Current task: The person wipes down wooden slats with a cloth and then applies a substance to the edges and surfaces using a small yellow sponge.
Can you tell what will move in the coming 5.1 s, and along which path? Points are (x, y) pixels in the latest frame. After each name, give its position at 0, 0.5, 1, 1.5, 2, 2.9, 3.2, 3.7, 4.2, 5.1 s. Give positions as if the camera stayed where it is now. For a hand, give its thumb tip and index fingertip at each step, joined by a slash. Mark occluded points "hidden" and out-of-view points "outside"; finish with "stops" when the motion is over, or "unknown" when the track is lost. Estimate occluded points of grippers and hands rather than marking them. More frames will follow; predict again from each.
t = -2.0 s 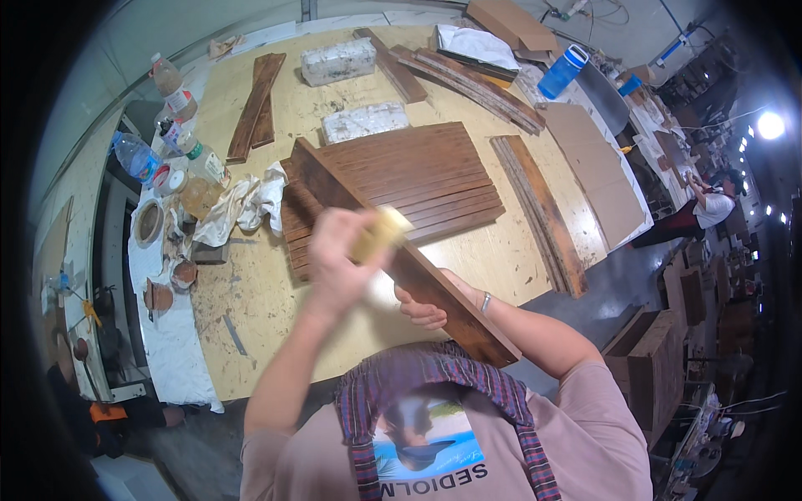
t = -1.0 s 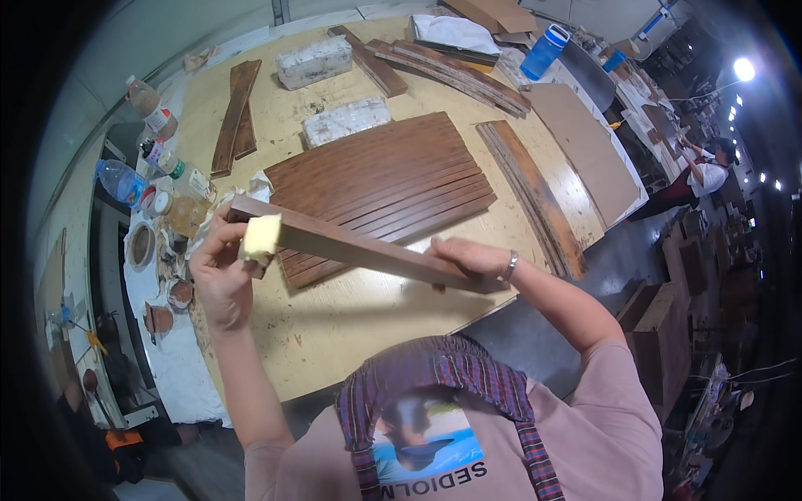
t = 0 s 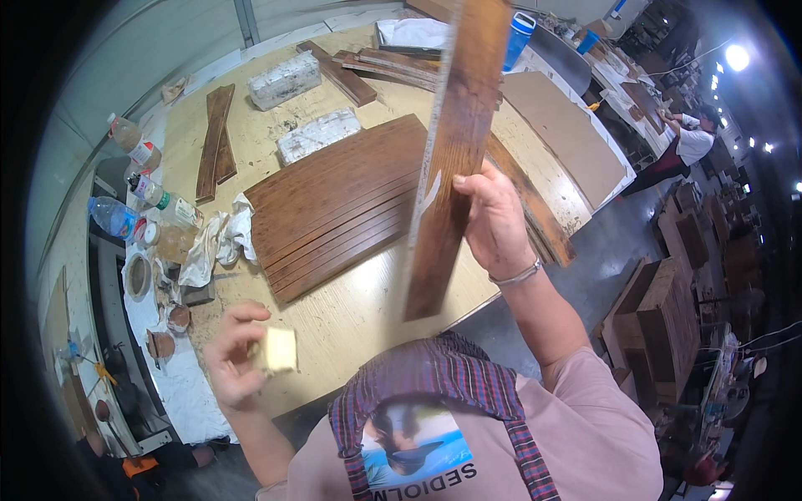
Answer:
yellow sponge with brown pad: (277, 349) (412, 317) (375, 278) (234, 223) (380, 286) (354, 283) (358, 292) (311, 298) (182, 376) (149, 341)
wooden slat with a knot at one end: (454, 157) (380, 220) (364, 240) (373, 263) (365, 221) (353, 225) (350, 225) (362, 209) (417, 182) (435, 186)
left hand: (270, 377)/(264, 333) (404, 326)/(403, 294) (374, 287)/(365, 262) (241, 229)/(224, 212) (377, 298)/(372, 266) (347, 294)/(356, 267) (353, 307)/(364, 286) (314, 304)/(299, 289) (185, 380)/(176, 376) (149, 343)/(141, 339)
right hand: (459, 173)/(448, 153) (385, 220)/(378, 213) (390, 252)/(382, 246) (421, 282)/(420, 279) (395, 238)/(391, 238) (370, 234)/(367, 230) (369, 233)/(366, 231) (379, 231)/(374, 220) (423, 204)/(420, 180) (439, 206)/(435, 188)

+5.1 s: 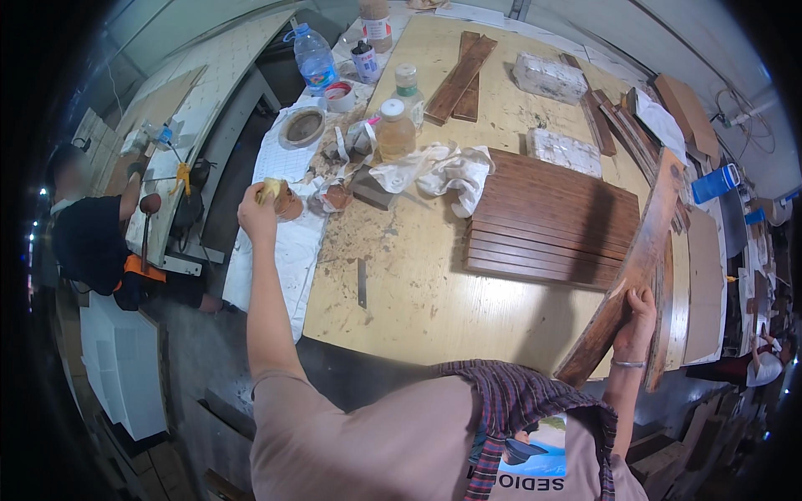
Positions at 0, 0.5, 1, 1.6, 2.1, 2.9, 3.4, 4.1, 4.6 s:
yellow sponge with brown pad: (269, 192) (315, 194) (530, 272) (541, 274) (542, 291) (541, 285) (543, 285) (559, 276) (545, 279)
wooden slat with a knot at one end: (637, 273) (602, 235) (563, 228) (557, 234) (558, 235) (558, 240) (569, 245) (572, 244) (563, 243)
left hand: (268, 193)/(262, 184) (294, 192)/(316, 183) (511, 287)/(533, 267) (525, 290)/(546, 277) (526, 303)/(546, 290) (524, 295)/(547, 284) (527, 298)/(549, 284) (544, 284)/(565, 275) (530, 287)/(548, 277)
right hand: (630, 290)/(633, 274) (604, 254)/(604, 239) (570, 249)/(569, 234) (560, 260)/(561, 245) (562, 265)/(563, 248) (562, 267)/(561, 251) (574, 259)/(572, 246) (577, 256)/(575, 244) (568, 261)/(567, 248)

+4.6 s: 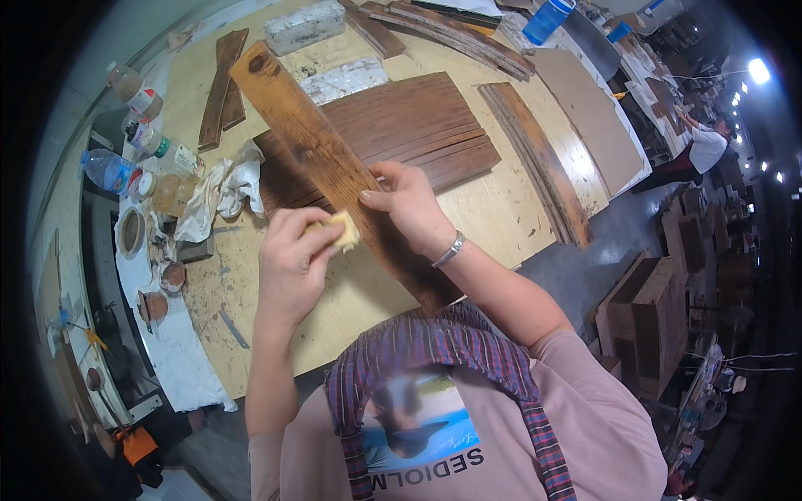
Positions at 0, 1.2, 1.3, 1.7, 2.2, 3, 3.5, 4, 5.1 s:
yellow sponge with brown pad: (337, 230) (340, 240) (343, 238) (342, 235) (325, 229) (320, 239) (292, 261) (327, 246) (255, 229)
wooden slat with a knot at one end: (345, 179) (359, 177) (360, 177) (355, 188) (348, 199) (379, 151) (401, 155) (373, 170) (398, 227)
left hand: (329, 248)/(336, 228) (331, 262)/(349, 233) (334, 261)/(354, 230) (330, 251)/(349, 225) (311, 237)/(320, 207) (322, 252)/(317, 226) (277, 254)/(287, 248) (331, 253)/(319, 233) (253, 234)/(253, 204)
right hand: (359, 193)/(355, 179) (370, 188)/(366, 176) (369, 188)/(366, 175) (365, 193)/(360, 181) (358, 206)/(351, 194) (386, 176)/(387, 161) (405, 175)/(406, 161) (385, 189)/(383, 168) (422, 257)/(420, 280)

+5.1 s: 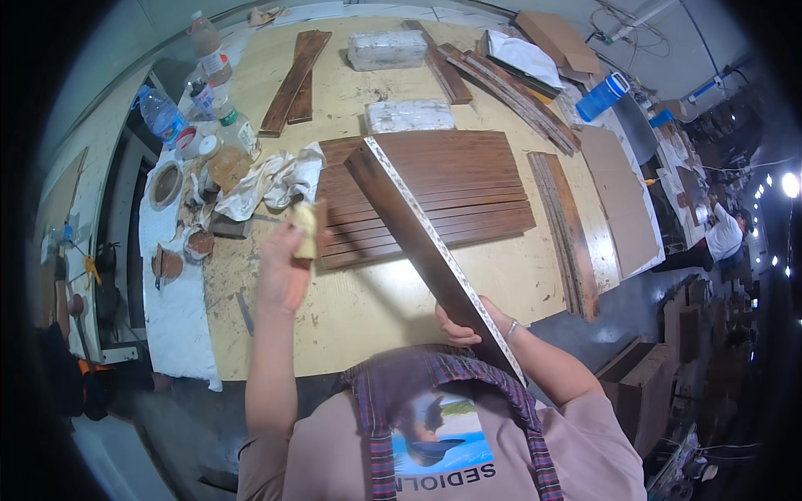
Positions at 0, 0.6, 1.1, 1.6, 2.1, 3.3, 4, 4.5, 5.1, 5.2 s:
yellow sponge with brown pad: (308, 229) (394, 246) (438, 255) (462, 294) (429, 196) (213, 299) (207, 315) stops
wooden slat with a knot at one end: (436, 266) (430, 262) (477, 207) (497, 191) (426, 234) (437, 245) (498, 192) (540, 137) (521, 100) (528, 96)
left hand: (308, 233)/(312, 205) (383, 247)/(394, 221) (428, 272)/(425, 231) (450, 314)/(471, 278) (421, 204)/(426, 172) (223, 298)/(208, 301) (338, 293)/(318, 274) (327, 303)/(310, 277) (332, 302)/(318, 278) (332, 304)/(317, 281)
right hand: (451, 298)/(444, 318) (443, 289)/(432, 314) (472, 193)/(450, 200) (493, 169)/(481, 174) (422, 224)/(409, 248) (472, 272)/(473, 287) (525, 220)/(528, 224) (556, 142)/(557, 149) (541, 97)/(540, 98) (536, 98)/(534, 98)

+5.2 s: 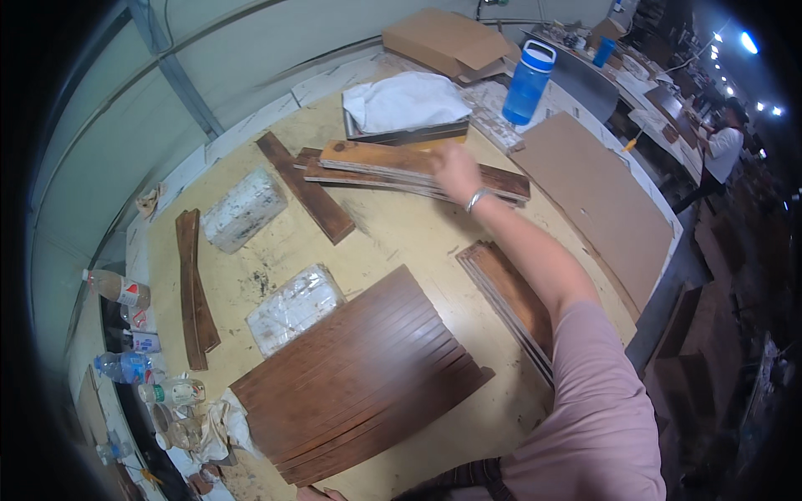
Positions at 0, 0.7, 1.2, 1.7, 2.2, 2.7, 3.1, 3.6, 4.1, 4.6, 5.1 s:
wooden slat with dark blotches and drilled holes: (405, 432) (394, 431) (398, 432) (416, 453) (408, 438) (423, 430) (400, 425) (380, 427) (398, 424) (391, 429) (356, 441)
left hand: (326, 492)/(305, 480) (321, 483)/(296, 472) (324, 477)/(302, 469) outside/(295, 494) (254, 448)/(246, 438) outside/(251, 495) outside outside outside outside outside
right hand: (434, 163)/(433, 162) (434, 435)/(426, 428) (422, 430)/(418, 429) (445, 457)/(442, 458) (442, 485)/(440, 468) (418, 433)/(402, 423) (395, 429)/(365, 421) (378, 421)/(356, 413) (409, 411)/(382, 403) (379, 443)/(360, 426) (330, 455)/(323, 443)

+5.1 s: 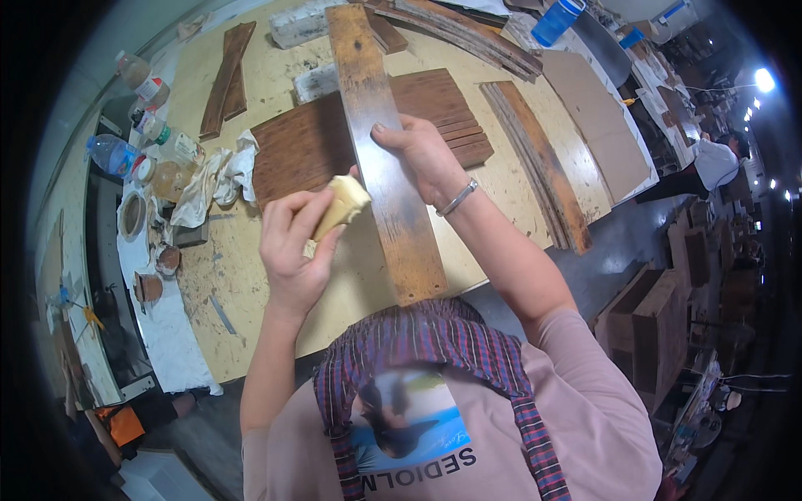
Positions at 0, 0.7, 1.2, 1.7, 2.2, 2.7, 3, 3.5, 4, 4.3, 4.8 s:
yellow sponge with brown pad: (338, 207) (313, 183) (221, 184) (232, 205) (225, 221) (243, 224) (257, 204) (260, 220) (219, 280) (229, 300) (214, 311)
wooden slat with dark blotches and drilled holes: (383, 157) (360, 188) (379, 232) (378, 246) (382, 249) (401, 243) (397, 248) (391, 237) (373, 255) (366, 254) (363, 266)
left hand: (344, 243)/(344, 205) (308, 205)/(300, 175) (224, 196)/(208, 176) (241, 216)/(225, 195) (235, 230)/(220, 213) (248, 231)/(246, 215) (265, 216)/(252, 199) (270, 224)/(262, 215) (211, 288)/(220, 281) (211, 284)/(213, 277) (258, 260)/(261, 255)
right hand: (374, 127)/(365, 128) (384, 208)/(370, 200) (426, 264)/(410, 251) (433, 275)/(423, 269) (430, 251)/(447, 268) (430, 262)/(438, 293) (426, 271)/(436, 302) (432, 262)/(436, 288) (419, 260)/(437, 258) (414, 260)/(432, 251) (416, 264)/(438, 257)

